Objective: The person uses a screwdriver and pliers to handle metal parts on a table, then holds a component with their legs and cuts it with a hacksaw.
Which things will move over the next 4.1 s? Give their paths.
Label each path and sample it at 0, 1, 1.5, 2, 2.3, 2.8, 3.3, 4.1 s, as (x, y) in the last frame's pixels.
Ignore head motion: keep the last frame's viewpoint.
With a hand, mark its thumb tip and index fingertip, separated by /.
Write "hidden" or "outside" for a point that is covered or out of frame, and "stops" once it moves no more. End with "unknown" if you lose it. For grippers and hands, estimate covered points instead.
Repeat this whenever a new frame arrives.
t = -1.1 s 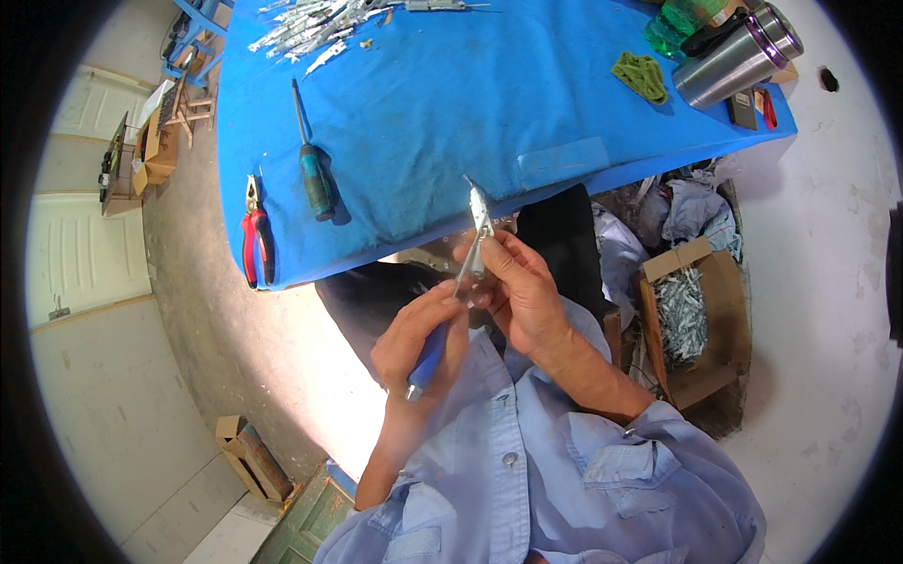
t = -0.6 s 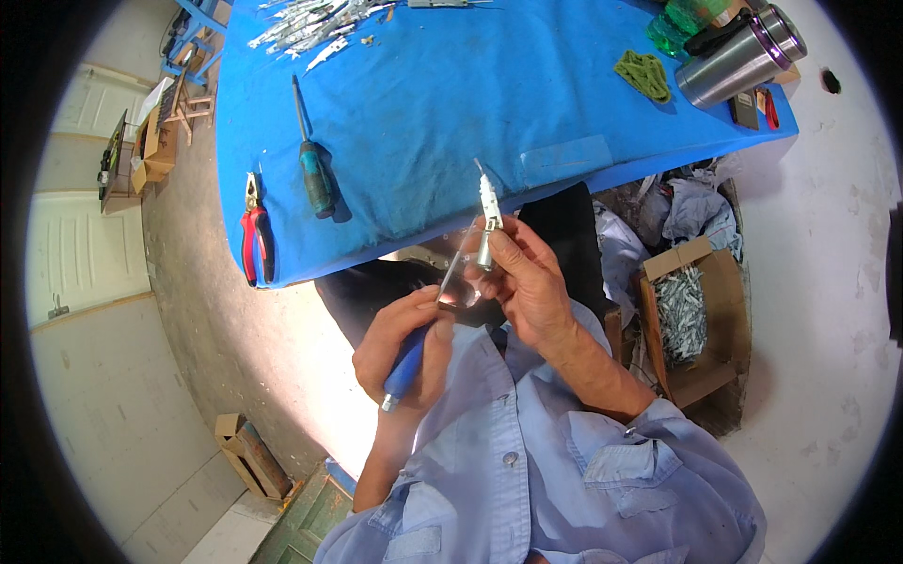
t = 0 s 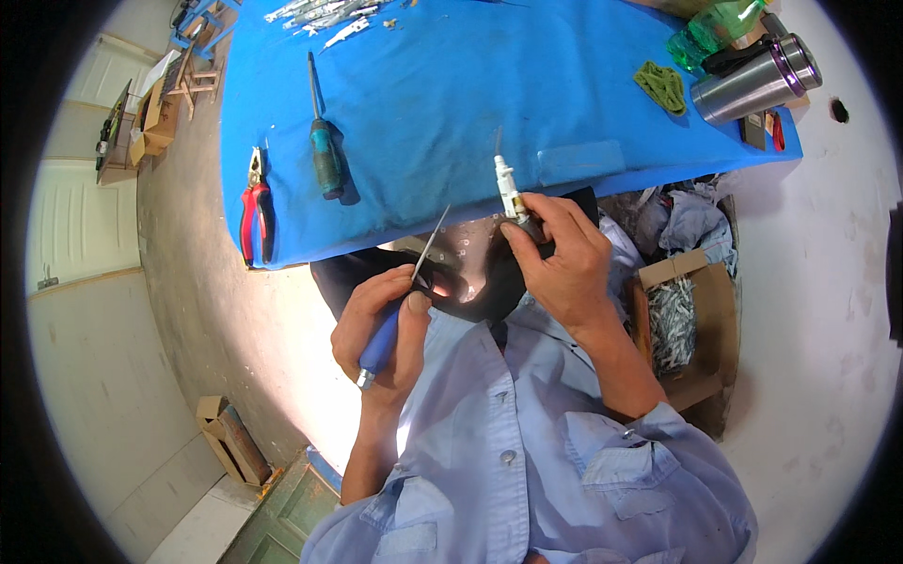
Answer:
blue-handled screwdriver: (397, 310) (397, 224) (400, 174) (405, 163) stops
white plastic and metal motor component: (512, 197) (528, 198) (541, 201) (537, 212) (525, 219) (495, 246) (484, 265) (474, 294)
left hand: (410, 297)/(404, 281) (407, 213)/(403, 193) (382, 195)/(408, 153) (398, 183)/(405, 158) (437, 213)/(442, 185) (482, 224)/(474, 204) (457, 277)/(456, 257) (451, 301)/(451, 278)
right hand: (512, 228)/(524, 200) (557, 209)/(519, 209) (569, 210)/(519, 206) (567, 219)/(516, 213) (556, 222)/(505, 218) (525, 243)/(482, 244) (496, 281)/(491, 249) (490, 311)/(487, 285)

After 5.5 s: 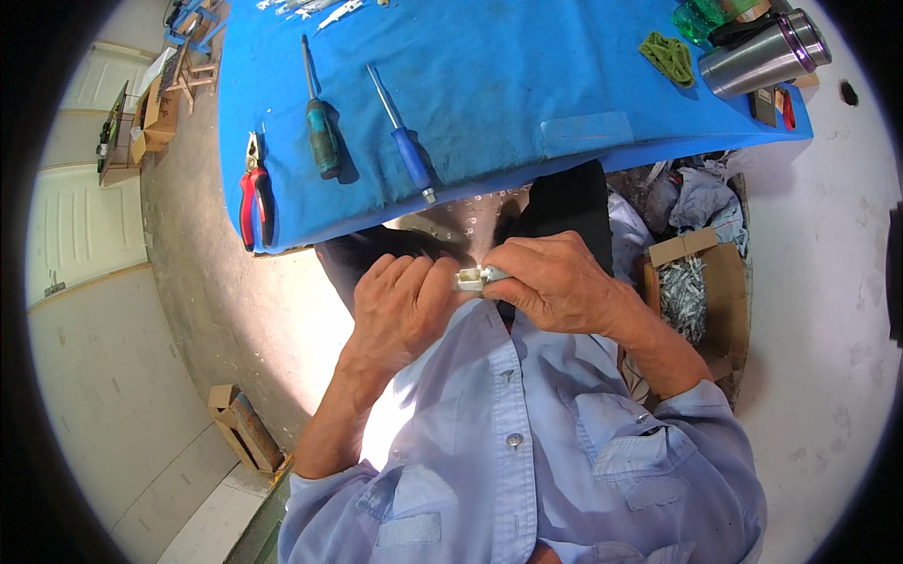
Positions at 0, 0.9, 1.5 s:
white plastic and metal motor component: (473, 278) (469, 247) (461, 241)
left hand: (473, 286)/(448, 270) (472, 253)/(445, 273) (460, 258)/(448, 255)
right hand: (485, 296)/(495, 273) (478, 257)/(484, 240) (473, 254)/(478, 221)

